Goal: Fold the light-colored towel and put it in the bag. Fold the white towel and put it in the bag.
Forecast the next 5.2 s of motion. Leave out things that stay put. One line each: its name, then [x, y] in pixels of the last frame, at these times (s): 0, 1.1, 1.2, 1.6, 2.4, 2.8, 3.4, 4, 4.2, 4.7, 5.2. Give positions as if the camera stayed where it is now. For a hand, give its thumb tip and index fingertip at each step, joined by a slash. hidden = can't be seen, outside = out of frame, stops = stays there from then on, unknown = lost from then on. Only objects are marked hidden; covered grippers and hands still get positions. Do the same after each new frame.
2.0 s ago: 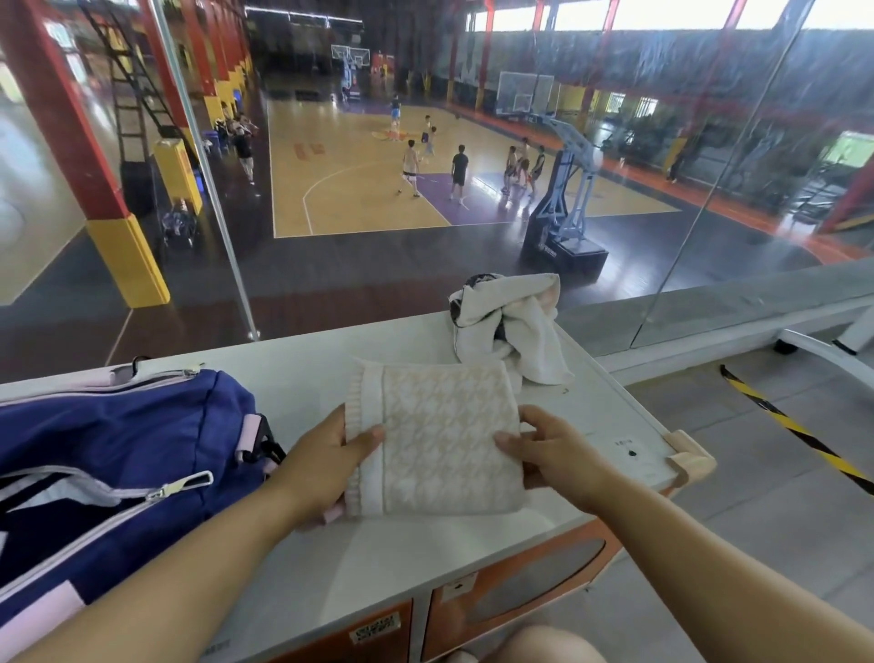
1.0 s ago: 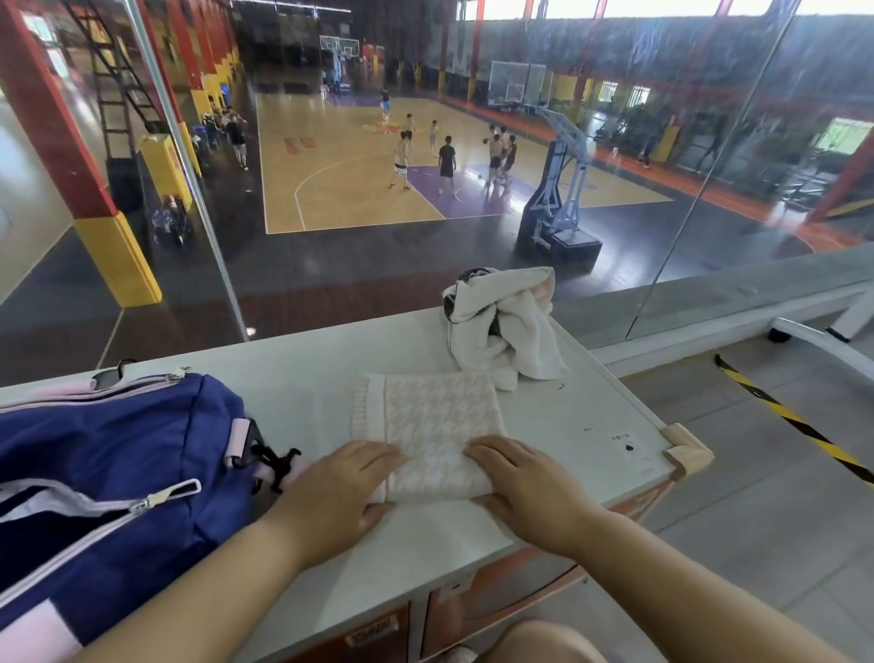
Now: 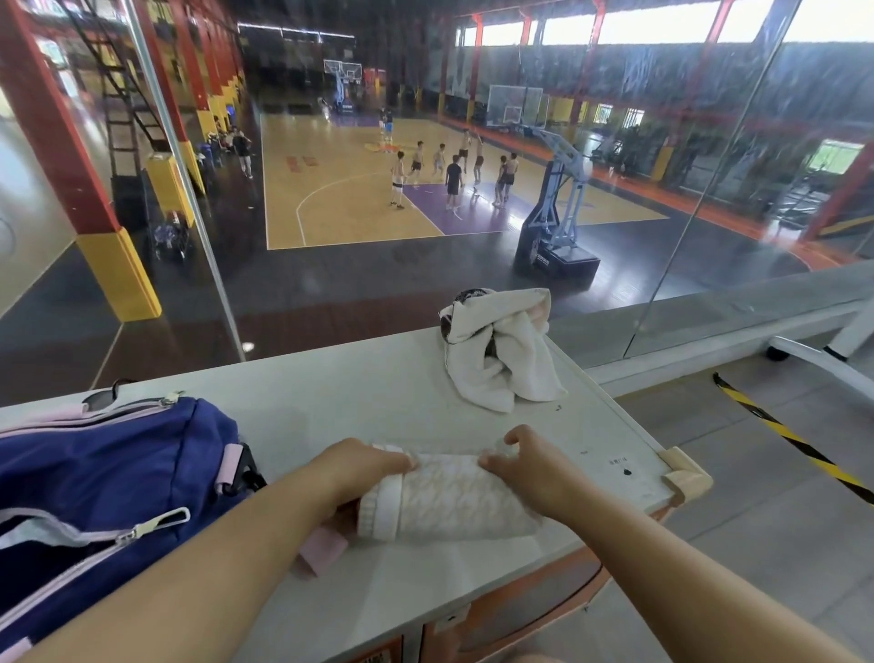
beige houndstooth towel: [445, 495] [413, 491] [415, 467] [198, 386] outside outside outside outside outside outside hidden
navy duffel bag with pink straps: [102, 513] [102, 513] [102, 513] [102, 513] [171, 546] [196, 540] [198, 535] [180, 535] [148, 557] [131, 491] [131, 491]
left hand: [421, 463]/[395, 468] [367, 534]/[370, 456] [287, 523]/[308, 449] outside outside outside outside outside outside [252, 461]/[267, 442] [438, 403]/[435, 400]
right hand: [479, 449]/[504, 435] [438, 523]/[426, 456] [418, 500]/[425, 440] [76, 468]/[104, 413] outside outside outside outside outside [450, 440]/[461, 404] [506, 383]/[529, 345]

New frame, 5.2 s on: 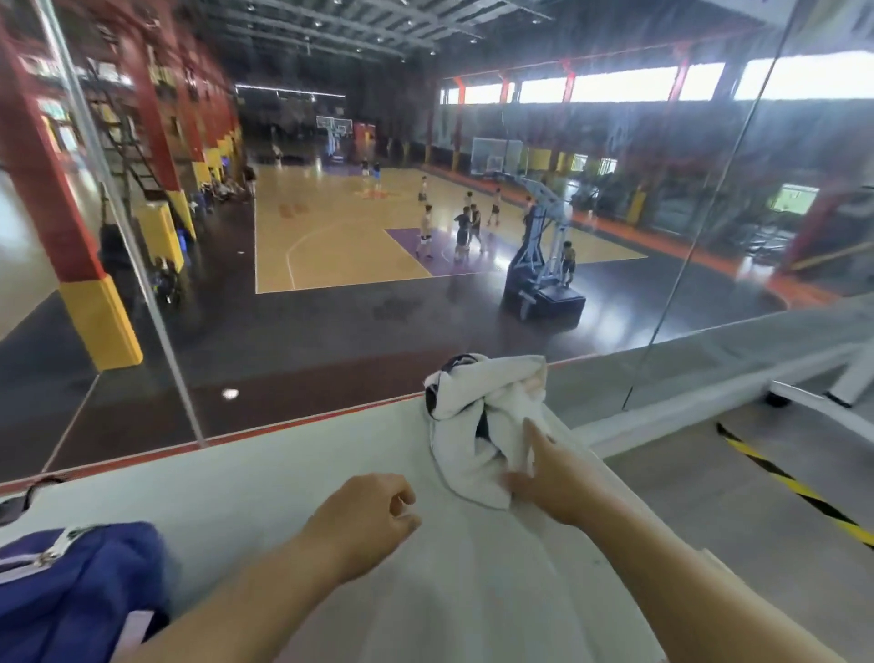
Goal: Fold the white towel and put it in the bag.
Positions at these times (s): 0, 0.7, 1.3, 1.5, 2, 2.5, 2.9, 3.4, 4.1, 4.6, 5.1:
white towel with black stripe: [485, 424] [476, 462] [458, 570] [457, 551] [448, 556] [462, 568] [494, 562] [456, 490] [431, 502] [434, 535] [454, 632]
left hand: [420, 508]/[418, 502] [380, 470]/[383, 456] [377, 564]/[358, 580] [399, 477]/[386, 490] [390, 510]/[403, 487] [433, 442]/[445, 487] [456, 435]/[464, 440] [323, 280]/[337, 291] [131, 188]/[139, 158] [51, 235]/[61, 192] [50, 202]/[38, 203]
right hand: [501, 473]/[525, 422] [580, 470]/[549, 460] [555, 530]/[582, 537] [529, 481]/[559, 509] [626, 427]/[618, 433] [596, 468]/[597, 487] [661, 466]/[664, 478] [720, 315]/[703, 332] [710, 230]/[725, 238] [800, 243]/[790, 232] outside

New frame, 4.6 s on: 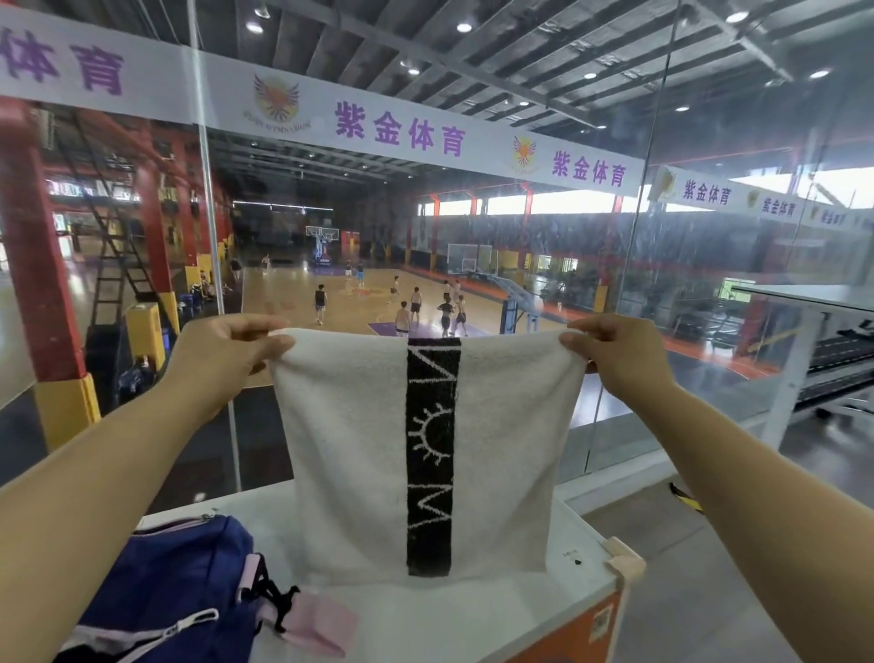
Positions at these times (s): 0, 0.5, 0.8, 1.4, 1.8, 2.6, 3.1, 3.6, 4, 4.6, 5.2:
white towel with black stripe: [430, 455] [439, 478] [443, 457] [446, 512] [452, 568] [452, 550] [450, 541] [432, 530] [439, 527] [437, 516] [454, 512]
left hand: [289, 337]/[288, 321] [299, 326]/[291, 326] [328, 324]/[324, 325] [331, 529]/[337, 524] [333, 550]/[332, 559] [359, 485]/[355, 489] [408, 525]/[412, 501] [397, 555]/[401, 533] [415, 548]/[415, 563] [409, 519]/[401, 559] [426, 484]/[428, 477]
right hand: [564, 333]/[564, 329] [584, 333]/[589, 332] [554, 339]/[555, 338] [562, 499]/[556, 497] [567, 541]/[568, 548] [534, 493]/[535, 499] [480, 504]/[484, 496] [458, 525]/[464, 498] [488, 579]/[455, 561] [475, 532]/[464, 528] [494, 485]/[484, 497]

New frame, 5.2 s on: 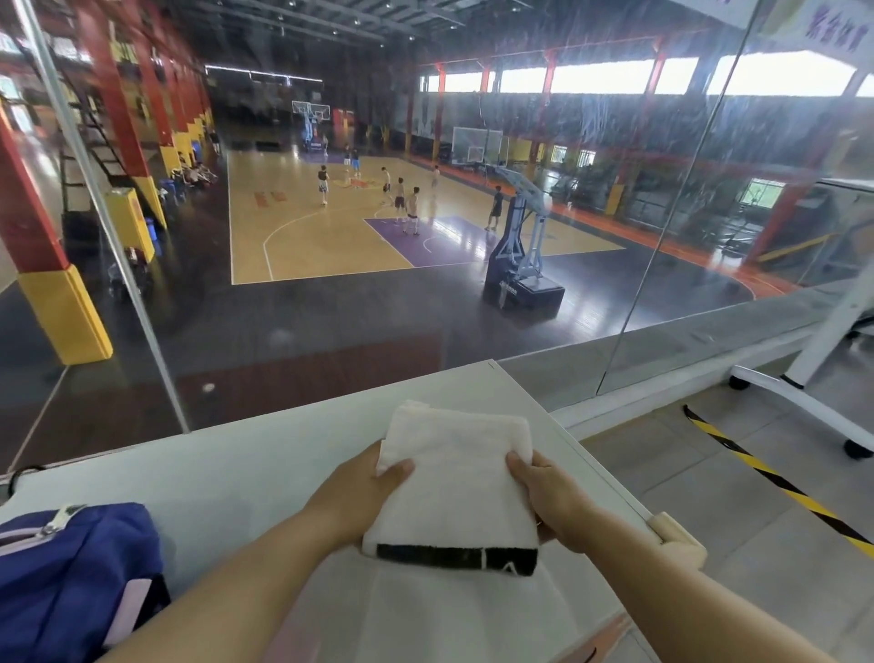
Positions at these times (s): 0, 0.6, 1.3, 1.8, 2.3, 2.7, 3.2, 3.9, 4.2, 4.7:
white towel with black stripe: [453, 485] [463, 489] [457, 523] [464, 531] [435, 566] [281, 568] outside outside outside outside
navy duffel bag with pink straps: [75, 581] [75, 581] [75, 581] [75, 581] [75, 581] [75, 581] outside outside outside outside
left hand: [415, 451]/[419, 437] [440, 514]/[430, 466] [431, 482]/[392, 498] [443, 515]/[442, 506] [417, 607]/[425, 523] outside/[12, 611] outside outside outside outside
right hand: [510, 448]/[495, 463] [495, 470]/[513, 442] [488, 492]/[518, 502] [493, 529]/[510, 493] [456, 633]/[447, 507] [264, 627]/[273, 498] outside outside outside outside

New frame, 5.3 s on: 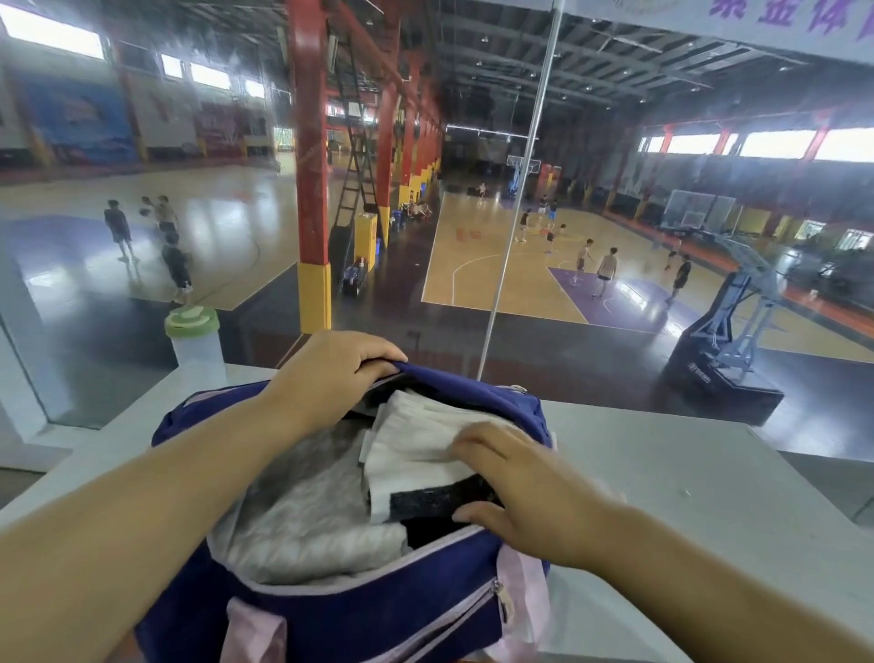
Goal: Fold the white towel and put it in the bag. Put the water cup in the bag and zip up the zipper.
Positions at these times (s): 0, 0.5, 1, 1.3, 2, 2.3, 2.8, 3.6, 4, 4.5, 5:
white towel with black stripe: [426, 458] [425, 463] [423, 476] [424, 484] [430, 492] stops
navy duffel bag with pink straps: [348, 519] [350, 523] [354, 524] [363, 523] [347, 467] [347, 467] [347, 467] [389, 511] [392, 515] [385, 505] [378, 503]
translucent water cup with green lid: [197, 346] [197, 346] [197, 346] [197, 346] [197, 346] [197, 346] [202, 353] [331, 351] [345, 359] [292, 359] [260, 407]
left hand: [388, 356]/[406, 354] [385, 367]/[405, 364] [387, 362]/[407, 360] [390, 395]/[404, 378] [186, 377]/[179, 392] [148, 363]/[134, 378] [138, 364]/[127, 378] [266, 418]/[274, 414] [252, 417]/[249, 417] [250, 427]/[267, 357] [251, 438]/[259, 372]
right hand: [451, 501]/[441, 441] [439, 470]/[458, 471] [442, 538]/[409, 451] [437, 536]/[411, 456] [268, 343]/[265, 335] [216, 332]/[220, 317] [180, 352]/[182, 313] [325, 370]/[341, 301] [350, 376]/[382, 318] [294, 396]/[308, 310] [273, 427]/[273, 411]

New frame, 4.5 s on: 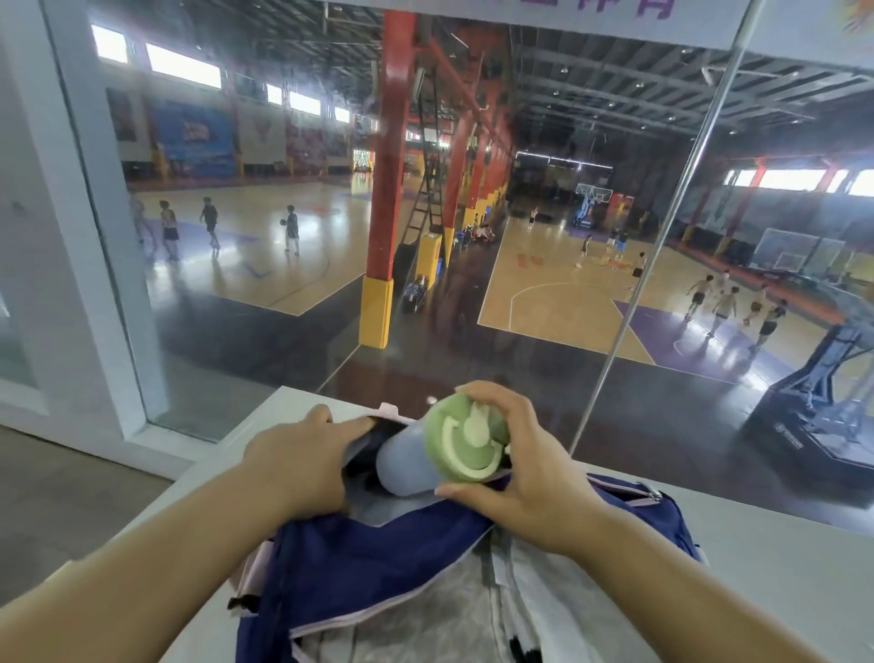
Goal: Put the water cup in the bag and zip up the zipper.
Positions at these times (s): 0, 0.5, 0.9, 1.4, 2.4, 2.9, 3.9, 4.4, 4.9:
navy duffel bag with pink straps: [457, 567] [451, 564] [439, 571] [443, 577] [382, 583] [390, 573] [390, 572] [393, 586] [411, 591]
translucent water cup with green lid: [440, 448] [381, 481] [389, 484] [435, 492] stops
left hand: [364, 499]/[385, 418] [368, 516]/[376, 434] [352, 502]/[372, 414] [488, 542]/[489, 509] [591, 486]/[603, 483] [583, 460]/[606, 468] [636, 526]/[623, 533] [548, 501]/[540, 507] [545, 513]/[549, 494]
right hand: [436, 491]/[461, 391] [395, 509]/[389, 482] [390, 510]/[395, 484] [575, 523]/[565, 513] [683, 592]/[674, 539] [680, 530]/[701, 556] [654, 565]/[655, 526] [710, 549]/[690, 536] [620, 504]/[607, 494]

